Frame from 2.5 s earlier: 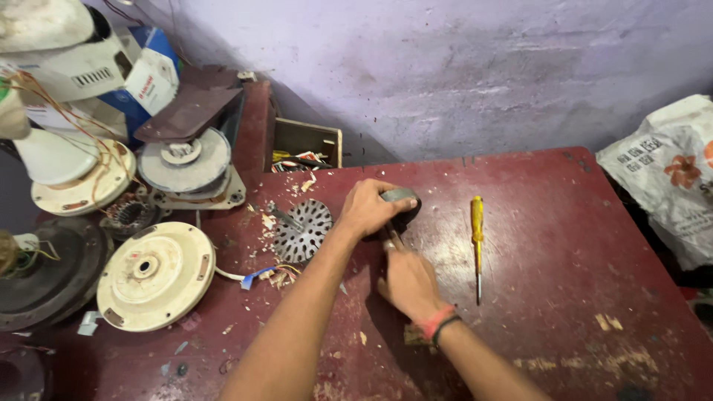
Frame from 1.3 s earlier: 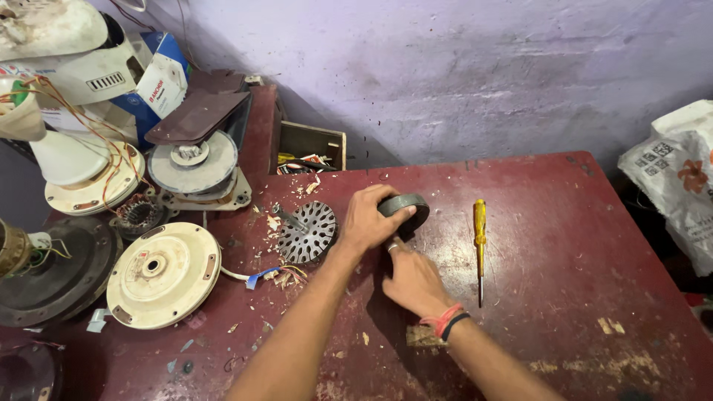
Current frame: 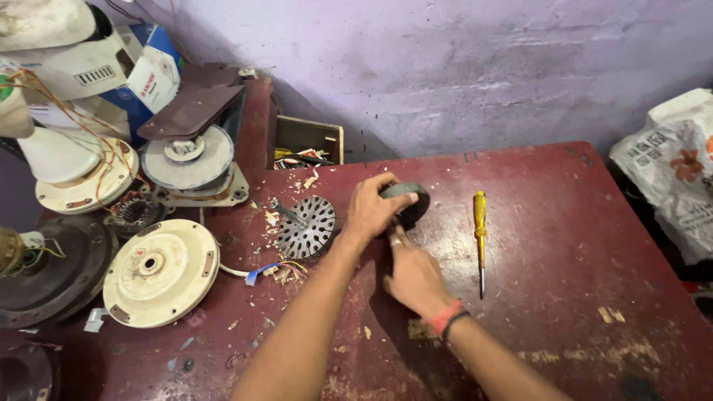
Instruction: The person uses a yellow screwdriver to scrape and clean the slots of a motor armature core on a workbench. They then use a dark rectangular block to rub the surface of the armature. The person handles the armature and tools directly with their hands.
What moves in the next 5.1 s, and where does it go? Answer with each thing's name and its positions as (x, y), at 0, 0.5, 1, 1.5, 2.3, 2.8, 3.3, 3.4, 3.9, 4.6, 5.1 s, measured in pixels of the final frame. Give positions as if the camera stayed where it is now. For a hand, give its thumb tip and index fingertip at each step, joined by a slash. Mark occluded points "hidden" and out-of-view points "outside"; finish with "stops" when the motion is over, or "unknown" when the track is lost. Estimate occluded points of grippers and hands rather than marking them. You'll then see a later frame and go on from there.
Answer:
dark slotted ring-shaped motor core: (404, 205) (405, 202) (406, 203) (404, 203) (390, 204) (394, 201) (398, 200) (399, 200) (398, 198) (403, 204) (386, 203)
yellow screwdriver: (480, 231) (480, 231) (480, 231) (480, 231) (472, 233) (499, 217) (482, 235) (481, 235) (477, 239) (489, 246) (489, 240)
left hand: (414, 198)/(399, 192) (417, 197)/(402, 190) (418, 184)/(404, 179) (413, 182)/(400, 179) (398, 176)/(387, 181) (402, 174)/(385, 178) (407, 172)/(388, 165) (408, 173)/(388, 164) (404, 170)/(389, 174) (416, 173)/(397, 165) (385, 171)/(381, 182)
right hand: (389, 267)/(395, 222) (388, 268)/(395, 232) (396, 262)/(397, 220) (393, 259)/(395, 214) (470, 262)/(485, 255) (456, 222)/(458, 219) (441, 217)/(450, 221) (440, 218)/(449, 221) (437, 221)/(442, 224) (444, 223)/(451, 230) (442, 224)/(448, 229)

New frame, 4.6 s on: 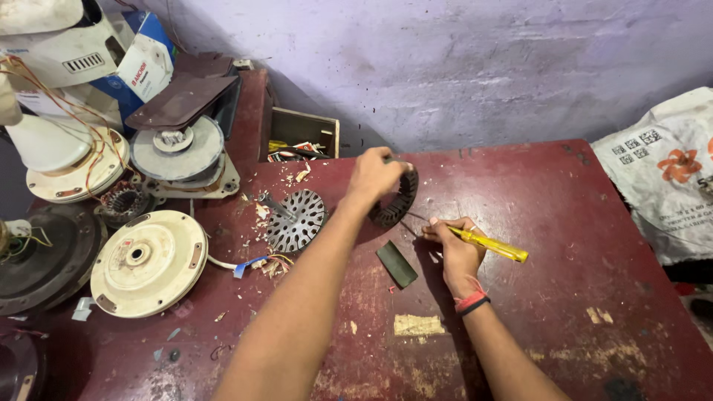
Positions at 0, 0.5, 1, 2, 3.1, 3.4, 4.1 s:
dark slotted ring-shaped motor core: (396, 195) (380, 193) (385, 193) (390, 190) (396, 200) stops
yellow screwdriver: (479, 239) (479, 235) (469, 236) (491, 245) (466, 184) (504, 200) (467, 254)
left hand: (409, 164)/(391, 156) (379, 161)/(375, 172) (391, 160)/(383, 162) (399, 162)/(387, 159) (408, 186)/(402, 178) (409, 185)/(398, 177) (405, 177)/(392, 168)
right hand: (436, 216)/(443, 223) (434, 216)/(440, 222) (429, 215)/(433, 218) (450, 219)/(455, 221) (430, 180)/(431, 180) (472, 180)/(472, 183) (460, 263)/(476, 257)

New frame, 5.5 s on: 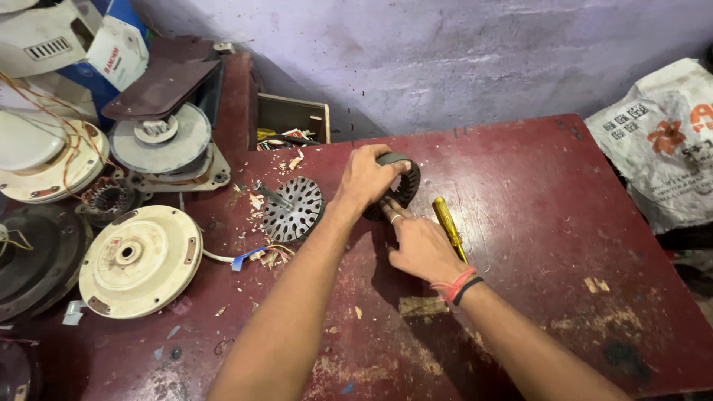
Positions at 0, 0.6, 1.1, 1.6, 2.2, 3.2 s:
left hand: (406, 165)/(393, 159) (409, 173)/(397, 161) (409, 172)/(398, 162) (415, 178)/(404, 170) (417, 177)/(405, 164) (364, 127)/(386, 124)
right hand: (397, 245)/(388, 202) (394, 252)/(394, 221) (394, 251)/(388, 197) (389, 252)/(393, 223) (389, 247)/(390, 204) (389, 240)/(393, 199)

